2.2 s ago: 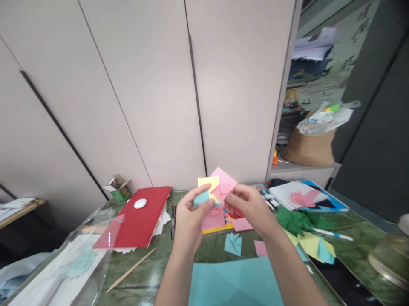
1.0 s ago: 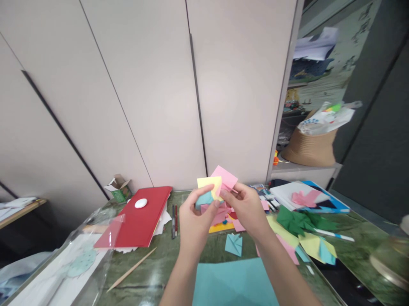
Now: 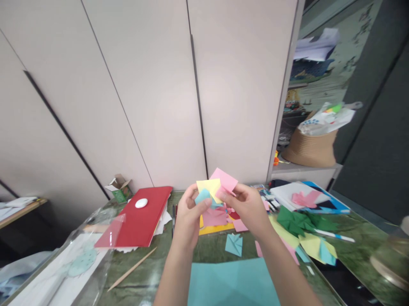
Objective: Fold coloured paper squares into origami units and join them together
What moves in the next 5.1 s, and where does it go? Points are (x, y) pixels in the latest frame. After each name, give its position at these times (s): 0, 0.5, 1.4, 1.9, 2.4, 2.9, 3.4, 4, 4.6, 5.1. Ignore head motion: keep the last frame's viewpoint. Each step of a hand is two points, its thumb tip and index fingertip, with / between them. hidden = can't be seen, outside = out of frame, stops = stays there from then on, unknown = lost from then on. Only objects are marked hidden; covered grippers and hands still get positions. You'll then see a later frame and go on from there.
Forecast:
pink, yellow and blue origami assembly: hidden hidden hidden (212, 216) (222, 230) stops
white tape roll: hidden (201, 223) hidden hidden hidden (200, 202) (212, 190) (213, 192) (208, 191) (205, 193)
left hand: (214, 198)/(210, 186) (215, 199)/(206, 199) (218, 199)/(213, 193) (215, 203)/(212, 198) (210, 218)/(208, 214) (209, 205)/(206, 202) (219, 201)/(222, 198) (220, 207)/(221, 190) (218, 205)/(222, 195) (217, 202)/(220, 202)
right hand: (219, 192)/(218, 195) (218, 198)/(217, 201) (217, 200)/(227, 210) (236, 187)/(234, 187) (237, 189)/(235, 191) (235, 191)/(232, 193) (222, 198)/(213, 191) (225, 194)/(216, 183) (226, 195)/(221, 198) (228, 190)/(218, 184)

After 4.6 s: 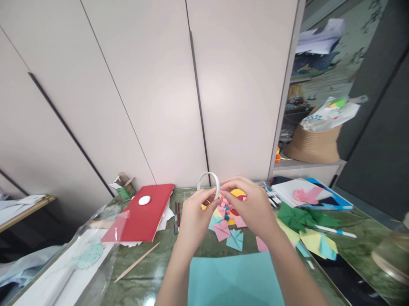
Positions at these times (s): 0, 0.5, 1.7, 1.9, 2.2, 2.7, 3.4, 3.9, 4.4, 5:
pink, yellow and blue origami assembly: (220, 224) (220, 224) (220, 224) (220, 224) (220, 224) (220, 223) (222, 192) (216, 201) (215, 202) (213, 201)
white tape roll: (208, 188) (206, 190) (199, 189) (198, 189) (194, 192) hidden hidden (198, 232) stops
left hand: (218, 201)/(222, 191) (217, 198)/(220, 198) (213, 202)/(216, 203) (212, 203)/(215, 204) (208, 209)/(212, 210) (197, 211)/(197, 214) (200, 208)/(198, 203) (219, 195)/(204, 175) (218, 197)/(210, 185) (221, 200)/(213, 188)
right hand: (225, 191)/(221, 194) (228, 186)/(218, 180) (222, 194)/(221, 199) (221, 197)/(218, 202) (230, 182)/(228, 186) (220, 209)/(219, 201) (232, 184)/(232, 164) (231, 190)/(238, 163) (228, 187)/(234, 162) (226, 192)/(231, 161)

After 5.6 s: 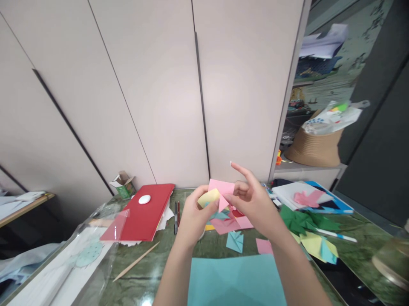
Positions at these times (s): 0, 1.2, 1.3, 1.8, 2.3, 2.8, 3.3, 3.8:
pink, yellow and blue origami assembly: (219, 203) (213, 200) (213, 201) (211, 198) (213, 199) (213, 199) (212, 197) (210, 199)
right hand: (227, 195)/(231, 165) (236, 200)/(228, 205) (235, 200)/(223, 201) (233, 198)/(222, 203) (234, 199)/(220, 200) (237, 200)/(220, 200) (237, 204)/(218, 205) (234, 204)/(220, 206)

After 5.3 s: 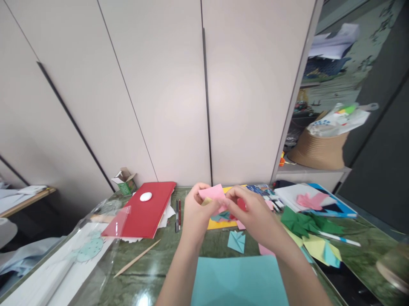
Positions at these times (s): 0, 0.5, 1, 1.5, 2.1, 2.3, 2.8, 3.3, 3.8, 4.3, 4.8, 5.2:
pink, yellow and blue origami assembly: (214, 201) (217, 200) (223, 198) (232, 187) (232, 185) (232, 186) (232, 187) (231, 187) (232, 187) (235, 185) (220, 195) (213, 192)
left hand: (220, 200)/(211, 195) (224, 196)/(217, 191) (225, 195)/(223, 186) (219, 191)/(221, 186) (224, 194)/(220, 184) (223, 194)/(218, 186) (221, 192)/(215, 187) (220, 191)/(215, 185) (221, 193)/(215, 187) (221, 192)/(216, 188) (222, 194)/(213, 179) (214, 189)/(209, 179)
right hand: (226, 199)/(231, 211) (228, 197)/(232, 208) (235, 190)/(233, 201) (244, 180)/(247, 191) (244, 180)/(244, 188) (244, 180)/(245, 188) (243, 180)/(243, 188) (245, 178)/(244, 190) (246, 176)/(240, 186) (245, 183)/(246, 189) (233, 187)/(230, 201) (234, 222)/(236, 218)

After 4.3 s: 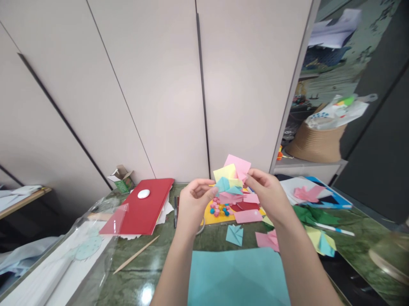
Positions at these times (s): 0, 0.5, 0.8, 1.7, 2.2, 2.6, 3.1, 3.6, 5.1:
pink, yellow and blue origami assembly: (231, 179) (217, 190) (209, 187) (218, 193) (215, 193) (214, 190) (216, 192) (213, 189) (222, 195)
light blue origami unit: (235, 235) (235, 235) (235, 235) (233, 237) (228, 191) (236, 167) hidden hidden hidden
left hand: (217, 187)/(213, 183) (218, 189)/(210, 175) (211, 184)/(205, 175) (210, 187)/(214, 180) (205, 185)/(210, 192) (217, 191)/(216, 188) (219, 194)/(224, 192) (219, 191)/(221, 184) (228, 200)/(235, 187)
right hand: (242, 177)/(242, 184) (229, 182)/(227, 196) (232, 216)/(233, 212) (227, 227)/(228, 226) (237, 194)/(231, 187) (252, 173)/(254, 168) (242, 176)/(241, 174) (239, 193)/(237, 194) (240, 203)/(235, 210)

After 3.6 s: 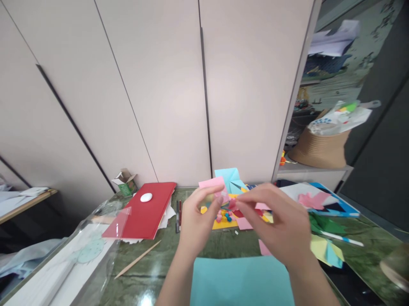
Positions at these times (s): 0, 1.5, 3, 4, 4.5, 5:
pink, yellow and blue origami assembly: (216, 195) (225, 201) (225, 201) (222, 196) stops
left hand: (222, 197)/(224, 190) (231, 206)/(238, 193) (230, 208)/(236, 194) (223, 203)/(229, 189) stops
right hand: (241, 199)/(240, 200) (243, 209)/(238, 216) (241, 204)/(235, 208) (275, 196)/(272, 199) (285, 206)/(278, 206) (285, 205)/(278, 205)

